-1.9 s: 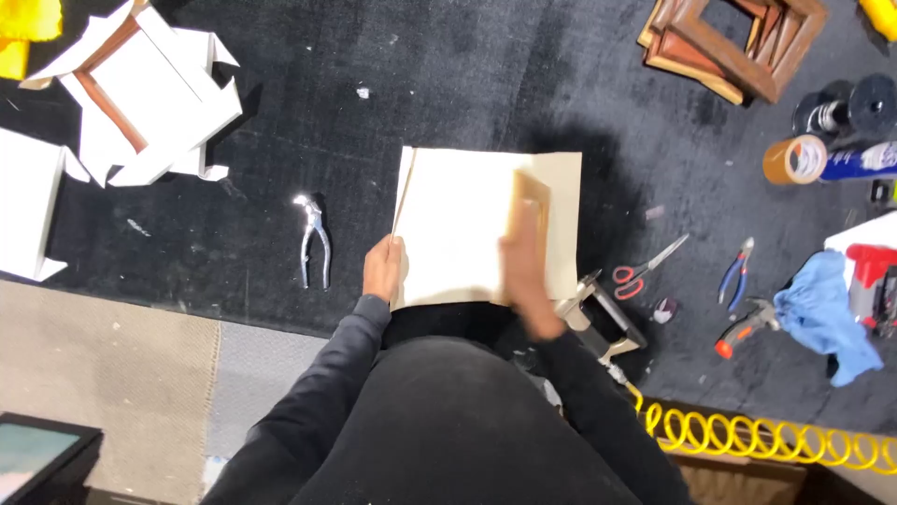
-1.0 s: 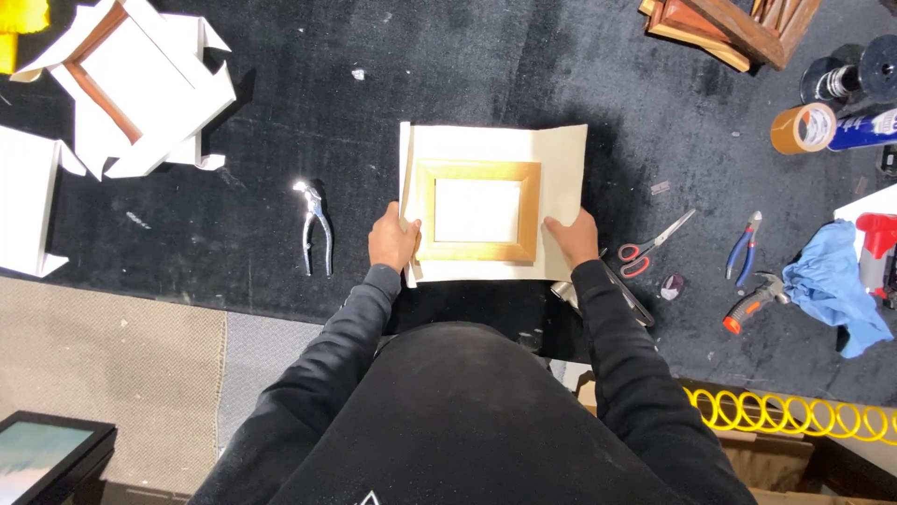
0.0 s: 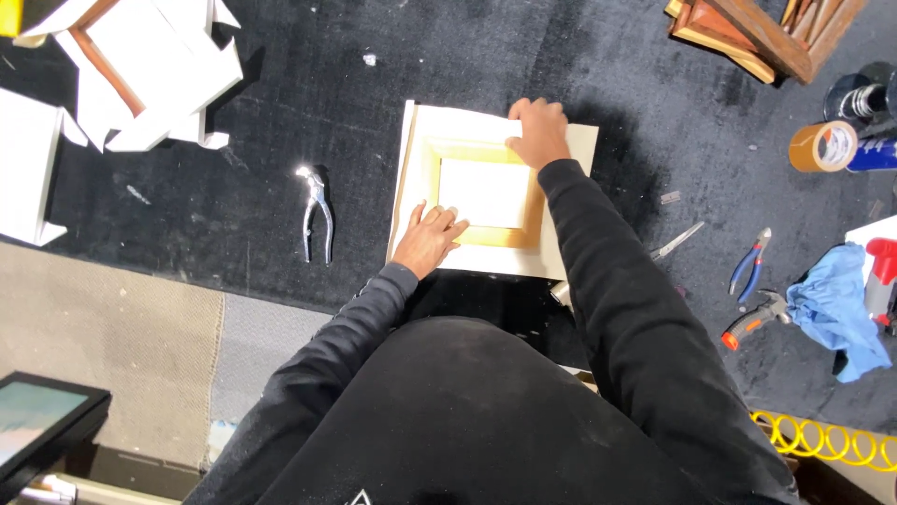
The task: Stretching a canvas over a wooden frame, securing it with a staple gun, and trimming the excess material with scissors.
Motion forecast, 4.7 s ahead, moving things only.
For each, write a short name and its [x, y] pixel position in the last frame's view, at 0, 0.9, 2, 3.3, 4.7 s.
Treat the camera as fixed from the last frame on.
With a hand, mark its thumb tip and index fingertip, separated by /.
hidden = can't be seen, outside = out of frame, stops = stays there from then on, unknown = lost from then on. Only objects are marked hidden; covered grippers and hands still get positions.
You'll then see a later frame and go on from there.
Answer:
light wooden stretcher frame: [484, 194] [481, 200] [492, 209] stops
pneumatic staple gun: [563, 293] [563, 293] [563, 293] [533, 196] [464, 169]
left hand: [458, 245]/[467, 225] [454, 171]/[465, 125] [473, 169]/[484, 150] [470, 174]/[482, 160] [456, 170]/[458, 161]
right hand: [509, 141]/[516, 121] [525, 177]/[511, 157] [562, 226]/[572, 202] [574, 196]/[577, 224] [495, 171]/[506, 191]

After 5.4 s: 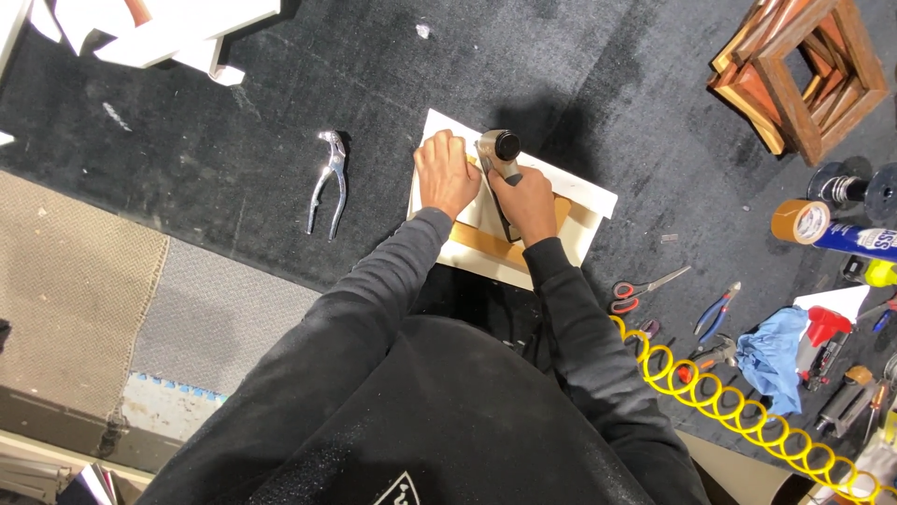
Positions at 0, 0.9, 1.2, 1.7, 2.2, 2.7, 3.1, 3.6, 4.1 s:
light wooden stretcher frame: [505, 213] [509, 208] [513, 213] [514, 223] [528, 223] [510, 256] stops
small white canvas: [510, 203] [509, 208] [512, 207] [518, 214] [543, 214] [520, 246] [521, 250] [515, 243] [515, 245]
pneumatic staple gun: [502, 171] [629, 341] [620, 352] stops
chrome canvas pliers: [329, 180] [329, 180] [329, 180] [329, 180] [329, 180] [324, 158] [423, 265] [504, 281] [503, 271]
left hand: [465, 166]/[461, 152] [502, 154]/[509, 145] [477, 178]/[480, 160] [475, 232]/[465, 192] [483, 268]/[490, 259] [315, 197]/[303, 189] [411, 328]/[427, 292] [473, 338]/[489, 303] [481, 313]/[480, 308]
right hand: [493, 173]/[502, 193] [614, 329]/[649, 338] [541, 260]/[564, 256] [562, 234]/[564, 243] [563, 220]/[565, 217] [531, 248]/[537, 233] [548, 264]/[554, 262] [546, 268]/[553, 273] [542, 277]/[549, 280]

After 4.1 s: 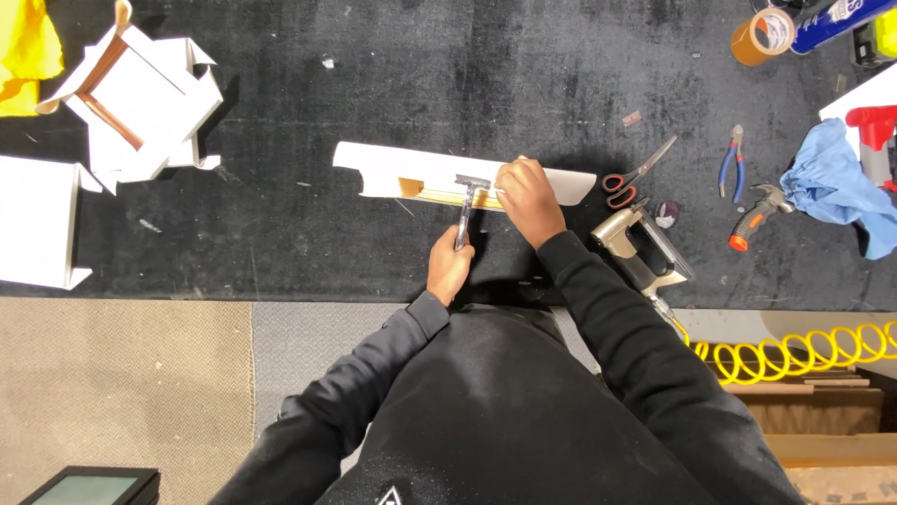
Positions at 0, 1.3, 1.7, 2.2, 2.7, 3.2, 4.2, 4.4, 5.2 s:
light wooden stretcher frame: [460, 191] [464, 205] [460, 195] [454, 189] [452, 190] [464, 199] [488, 199] [489, 197] [484, 191]
pneumatic staple gun: [642, 248] [642, 248] [628, 248] [481, 225] [478, 218] [634, 268] [673, 238] stops
chrome canvas pliers: [468, 206] [466, 222] [467, 213] [469, 192] [469, 185] [473, 211] [512, 213] [528, 213] [534, 215]
left hand: [468, 252]/[465, 248] [460, 252]/[465, 251] [461, 249]/[466, 248] [470, 243]/[472, 245] [470, 241]/[474, 241] [468, 244]/[467, 250] [513, 258]/[514, 249] [529, 255]/[531, 250] [529, 238]/[534, 237]
right hand: [494, 188]/[500, 186] [611, 278]/[638, 244] [611, 275]/[627, 247] [478, 268]/[487, 240] [464, 249]/[487, 224] [610, 291]/[631, 258] [569, 193]/[563, 167] [571, 190]/[566, 164] [571, 197]/[573, 155]

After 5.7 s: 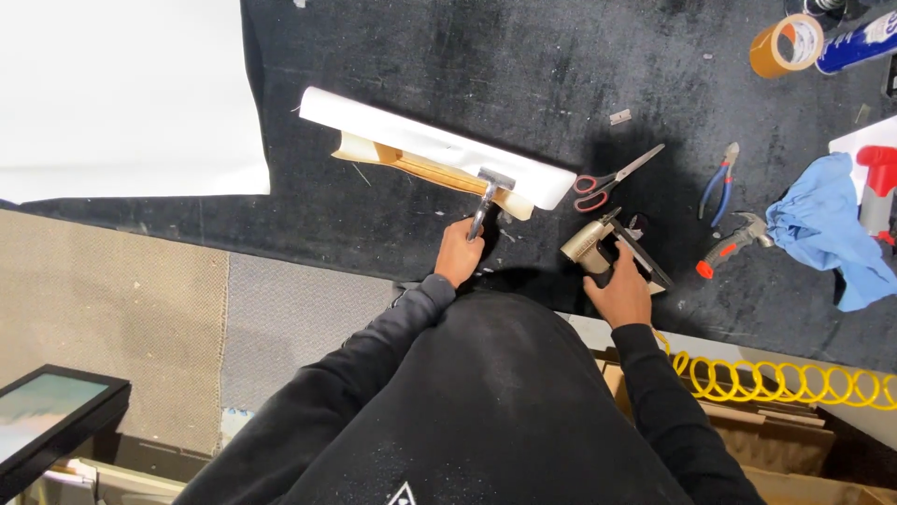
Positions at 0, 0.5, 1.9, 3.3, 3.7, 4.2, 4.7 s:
pneumatic staple gun: [614, 252] [561, 263] [492, 232] [598, 255] stops
chrome canvas pliers: [486, 199] [485, 205] [499, 191] [394, 181] [391, 174] [409, 179] [413, 184]
left hand: [474, 238]/[476, 243] [474, 245]/[476, 252] [485, 254]/[478, 247] [395, 237]/[400, 212] [392, 229]/[396, 208] [401, 213]/[404, 213] [404, 209]/[409, 210]
right hand: [587, 280]/[617, 244] [555, 307]/[566, 281] [470, 271]/[499, 256] [460, 168]/[445, 129] [460, 169]/[447, 128] stops

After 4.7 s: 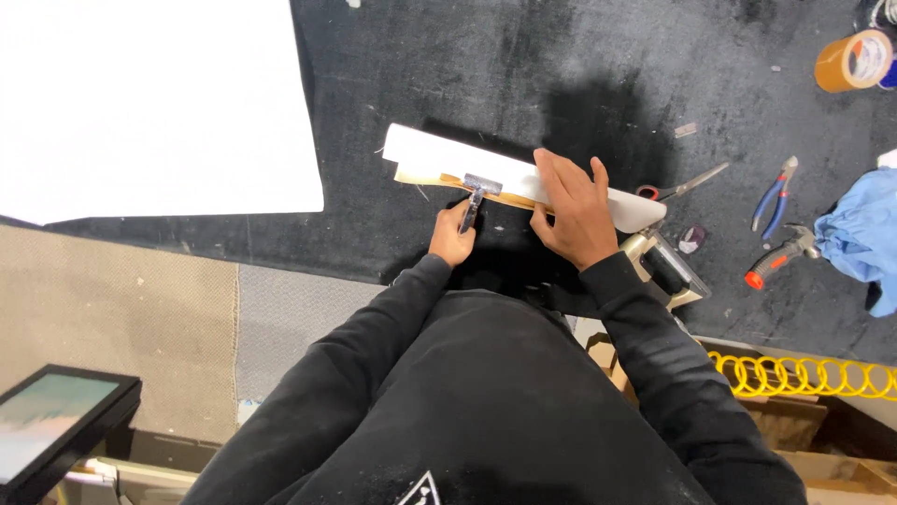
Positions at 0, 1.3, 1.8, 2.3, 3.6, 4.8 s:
pneumatic staple gun: [664, 269] [664, 269] [664, 269] [643, 284] [507, 242] [482, 240]
chrome canvas pliers: [475, 201] hidden hidden hidden [477, 170] [492, 174]
right hand: [543, 205]/[538, 154] [548, 279]/[639, 276] [602, 271]/[635, 271] [623, 282]/[633, 269] [492, 278]/[506, 247] [465, 278]/[485, 240]

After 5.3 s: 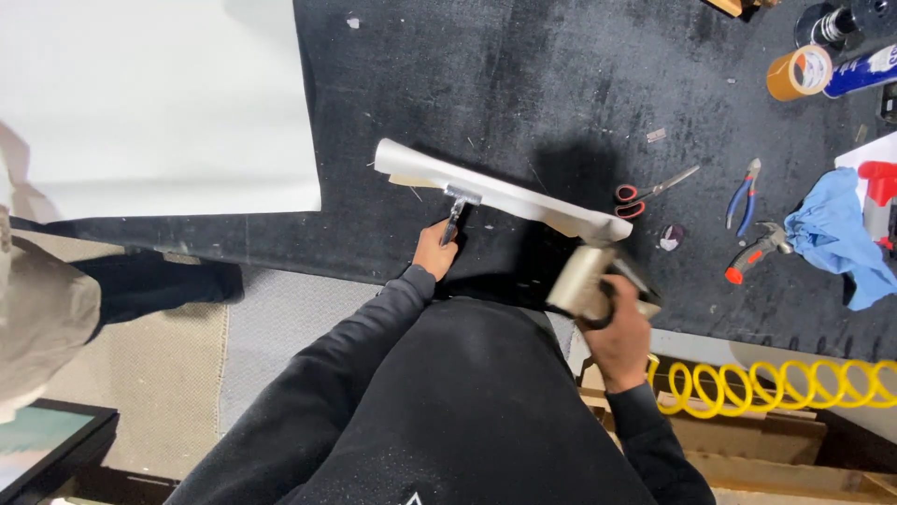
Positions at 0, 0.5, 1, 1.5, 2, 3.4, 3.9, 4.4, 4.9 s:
light wooden stretcher frame: [491, 201] [498, 201] [508, 201] [521, 202] [559, 156] [532, 188] stops
small white canvas: [498, 191] [475, 214] [484, 218] [509, 170] [561, 110] [529, 179] stops
pneumatic staple gun: [600, 283] [660, 250] stops
chrome canvas pliers: [455, 212] [440, 250] [450, 266] [401, 304] [439, 206] [424, 199] stops
left hand: [452, 242]/[455, 242] [435, 283]/[436, 284] [454, 315]/[456, 292] [435, 320]/[425, 314] [499, 222]/[478, 222] [431, 374]/[434, 384] [412, 377]/[418, 366] [407, 403]/[427, 390] [407, 338]/[412, 305]
right hand: [576, 312]/[604, 270] [636, 269]/[660, 238] [525, 249]/[509, 222] [584, 227]/[588, 209] [591, 186]/[598, 163] [603, 346]/[596, 351] unknown

